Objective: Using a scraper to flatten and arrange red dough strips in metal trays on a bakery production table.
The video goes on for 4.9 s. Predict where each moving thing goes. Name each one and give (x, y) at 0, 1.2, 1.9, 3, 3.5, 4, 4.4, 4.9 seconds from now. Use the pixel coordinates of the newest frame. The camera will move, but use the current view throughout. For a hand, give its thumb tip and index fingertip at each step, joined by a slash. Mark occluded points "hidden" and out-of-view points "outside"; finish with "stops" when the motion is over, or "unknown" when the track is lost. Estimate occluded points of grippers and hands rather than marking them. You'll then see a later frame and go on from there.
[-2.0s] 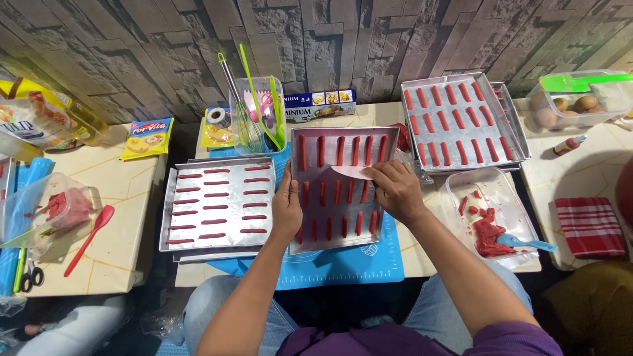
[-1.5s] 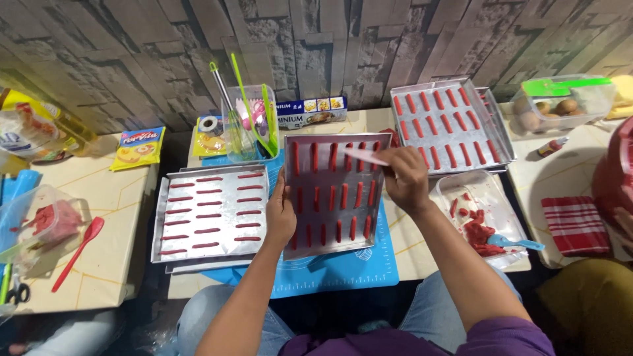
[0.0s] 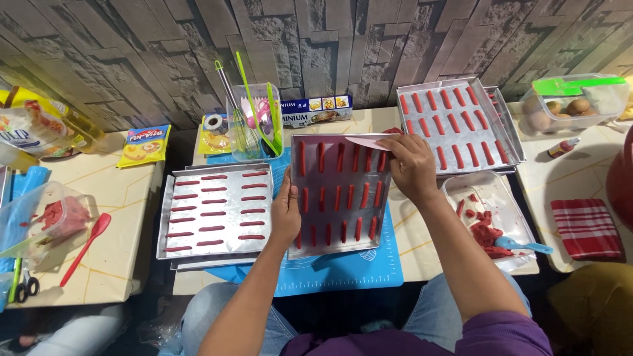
metal tray with red dough strips: (339, 196) (350, 198) (342, 196) (343, 197) (341, 195) (339, 196) (327, 191) (321, 187)
pink plastic dough scraper: (369, 142) (345, 153) (320, 183) (322, 183) (324, 182) (323, 190) (329, 197) (315, 219)
left hand: (294, 189)/(289, 167) (306, 191)/(303, 167) (296, 187)/(294, 166) (297, 188)/(294, 169) (297, 187)/(296, 168) (298, 186)/(296, 172) (287, 179)/(296, 180) (277, 178)/(285, 172)
right hand: (396, 151)/(377, 142) (370, 162)/(354, 155) (341, 187)/(330, 183) (344, 185)/(332, 184) (343, 185)/(333, 182) (343, 192)/(331, 191) (343, 200)/(332, 194) (337, 219)/(325, 215)

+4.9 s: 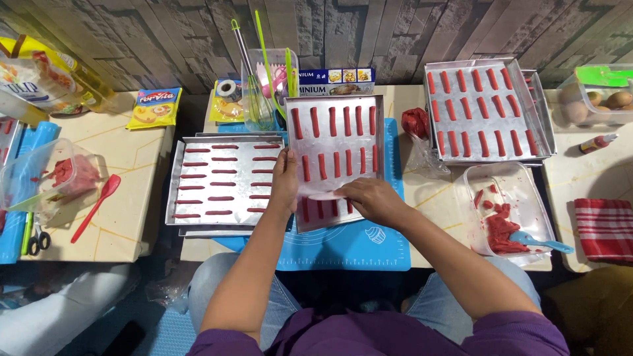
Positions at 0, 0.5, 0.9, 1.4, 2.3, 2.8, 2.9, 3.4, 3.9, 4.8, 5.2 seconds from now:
metal tray with red dough strips: (336, 163) (336, 163) (339, 164) (334, 162) (328, 161) (327, 162) (327, 161) (309, 150) (299, 139) (304, 119) (316, 126)
pink plastic dough scraper: (327, 196) (327, 195) (321, 201) (338, 183) (354, 178) (355, 182) (355, 181) (353, 194) (357, 188) (376, 165) (381, 166)
left hand: (292, 150)/(299, 145) (292, 151)/(300, 146) (295, 152)/(301, 147) (289, 150)/(297, 145) (283, 152)/(287, 147) (281, 153)/(285, 148) (282, 152)/(287, 147) (265, 145)/(266, 139) (248, 142)/(257, 136) (256, 149)/(257, 135) (268, 165)/(271, 150)
right hand: (350, 198)/(338, 193) (348, 197)/(337, 194) (338, 203)/(328, 200) (361, 187)/(348, 180) (377, 184)/(365, 176) (375, 185)/(363, 179) (376, 185)/(363, 179) (371, 194)/(362, 191) (379, 186)/(364, 182) (375, 168)/(379, 161) (373, 167)/(377, 159)

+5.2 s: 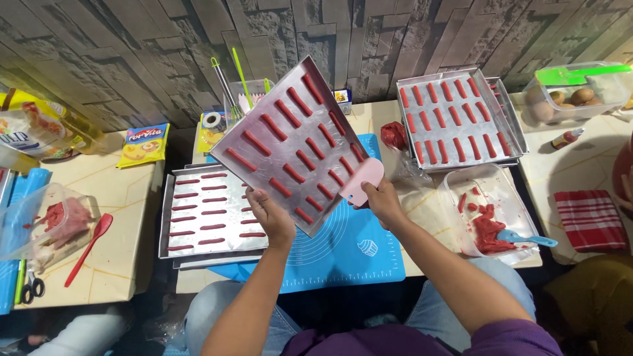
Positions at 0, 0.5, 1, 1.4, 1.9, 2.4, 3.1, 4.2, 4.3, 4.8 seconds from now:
metal tray with red dough strips: (297, 150) (296, 152) (290, 153) (284, 152) (283, 151) (283, 152) (295, 154) stops
pink plastic dough scraper: (362, 182) (360, 184) (353, 188) (344, 196) (341, 202) (336, 208) (320, 204) (318, 201) stops
right hand: (355, 184)/(358, 176) (350, 186)/(354, 178) (345, 189)/(349, 181) (339, 198)/(345, 187) (335, 206)/(341, 192) (329, 210)/(336, 193) (332, 212)/(332, 207) (329, 213)/(326, 202) (331, 209)/(329, 198) (332, 206)/(329, 199)

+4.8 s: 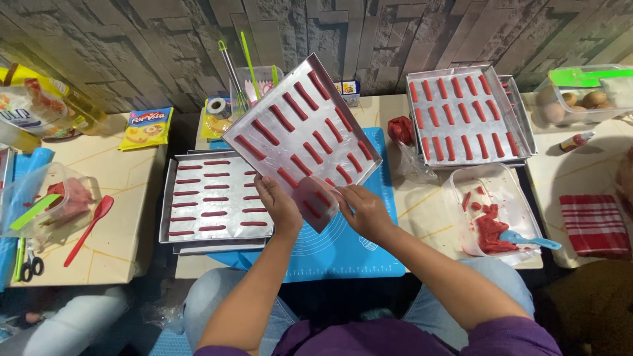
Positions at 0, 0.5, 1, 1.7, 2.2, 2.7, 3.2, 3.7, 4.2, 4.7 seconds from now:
metal tray with red dough strips: (306, 146) (305, 146) (305, 146) (305, 147) (307, 146) (306, 146) (307, 146) (314, 150) (314, 149) (290, 145)
pink plastic dough scraper: (326, 189) (343, 175) (333, 181) (341, 173) (351, 165) (350, 165) (357, 158) (352, 164) (354, 163) (382, 163)
left hand: (264, 173)/(266, 162) (264, 173)/(265, 160) (262, 176)/(265, 163) (261, 174)/(264, 163) (262, 175)/(265, 164) (260, 173)/(264, 163) (260, 174)/(264, 163) (266, 173)/(273, 160) (266, 173)/(271, 160) (241, 167)/(247, 155)
right hand: (337, 198)/(334, 190) (352, 185)/(350, 178) (344, 192)/(340, 182) (352, 182)/(351, 175) (362, 172)/(361, 165) (361, 174)/(360, 165) (366, 167)/(368, 158) (364, 170)/(362, 165) (366, 169)/(363, 163) (390, 163)/(396, 148)

